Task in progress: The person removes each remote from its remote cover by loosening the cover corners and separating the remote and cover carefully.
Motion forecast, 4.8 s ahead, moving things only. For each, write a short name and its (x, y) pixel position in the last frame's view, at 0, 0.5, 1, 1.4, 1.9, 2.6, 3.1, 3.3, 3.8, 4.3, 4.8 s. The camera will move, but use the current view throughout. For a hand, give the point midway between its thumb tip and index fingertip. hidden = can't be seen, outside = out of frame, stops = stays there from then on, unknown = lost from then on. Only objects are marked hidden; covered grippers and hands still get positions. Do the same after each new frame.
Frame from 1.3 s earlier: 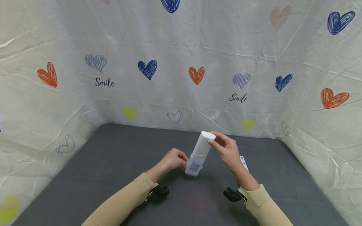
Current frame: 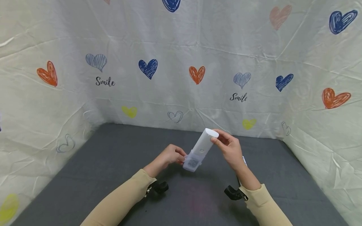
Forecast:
white remote control: (201, 149) (201, 150) (199, 152) (200, 152) (200, 150) (200, 149) (199, 150) (198, 152) (198, 154) (196, 156) (194, 157)
translucent silicone remote cover: (193, 161) (193, 162) (192, 166) (192, 165) (189, 160) (185, 155) (183, 151) (183, 150) (183, 145) (181, 144) (180, 145)
left hand: (175, 158) (175, 160) (174, 162) (174, 161) (173, 155) (171, 150) (169, 146) (168, 145) (167, 140) (166, 137) (165, 137)
right hand: (200, 134) (200, 134) (198, 136) (200, 137) (201, 138) (202, 141) (202, 145) (202, 146) (201, 153) (198, 160) (196, 162)

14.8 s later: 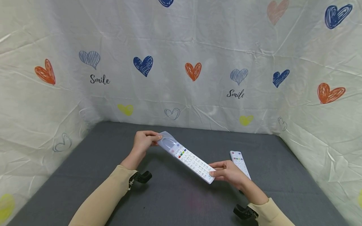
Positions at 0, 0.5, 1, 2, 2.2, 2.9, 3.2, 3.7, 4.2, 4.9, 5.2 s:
white remote control: (193, 163) (194, 164) (194, 164) (195, 165) (195, 166) (200, 162) (201, 160) (202, 160) (201, 161) (202, 165) (199, 166)
translucent silicone remote cover: (168, 142) (168, 142) (168, 142) (166, 142) (166, 142) (163, 143) (164, 144) (165, 147) (170, 154) (174, 158) (174, 159)
left hand: (151, 135) (151, 134) (151, 134) (149, 135) (145, 133) (146, 133) (148, 134) (151, 135) (159, 141) (164, 145) (163, 148)
right hand: (197, 167) (198, 168) (198, 167) (198, 169) (200, 169) (200, 167) (198, 169) (197, 170) (196, 172) (194, 175) (192, 174)

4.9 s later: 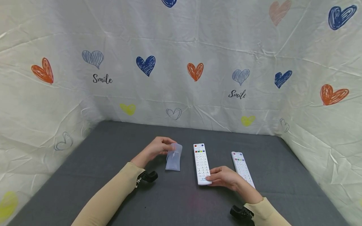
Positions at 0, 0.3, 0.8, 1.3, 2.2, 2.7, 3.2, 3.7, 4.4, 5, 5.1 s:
white remote control: (202, 164) (199, 165) (196, 167) (194, 167) stops
left hand: (165, 145) (164, 147) (162, 148) (162, 149) (161, 144) (179, 140) (203, 150) (220, 164) (226, 173) stops
right hand: (195, 174) (193, 174) (191, 175) (188, 176) (191, 171) (217, 158) (232, 159) (237, 163) (235, 168) stops

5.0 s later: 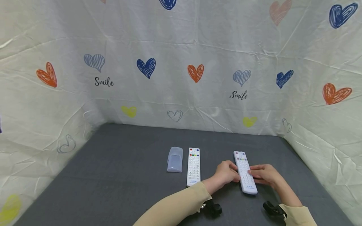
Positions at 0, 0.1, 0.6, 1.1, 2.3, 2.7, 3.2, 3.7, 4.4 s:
white remote in translucent cover: (245, 172) (245, 171) (245, 161) (244, 155) (238, 171) (237, 174) (236, 175) stops
left hand: (227, 172) (227, 171) (227, 164) (225, 159) (220, 162) (219, 161) (218, 162) (216, 164) (216, 165)
right hand: (236, 168) (236, 167) (236, 158) (236, 153) (230, 161) (229, 162) (227, 165) stops

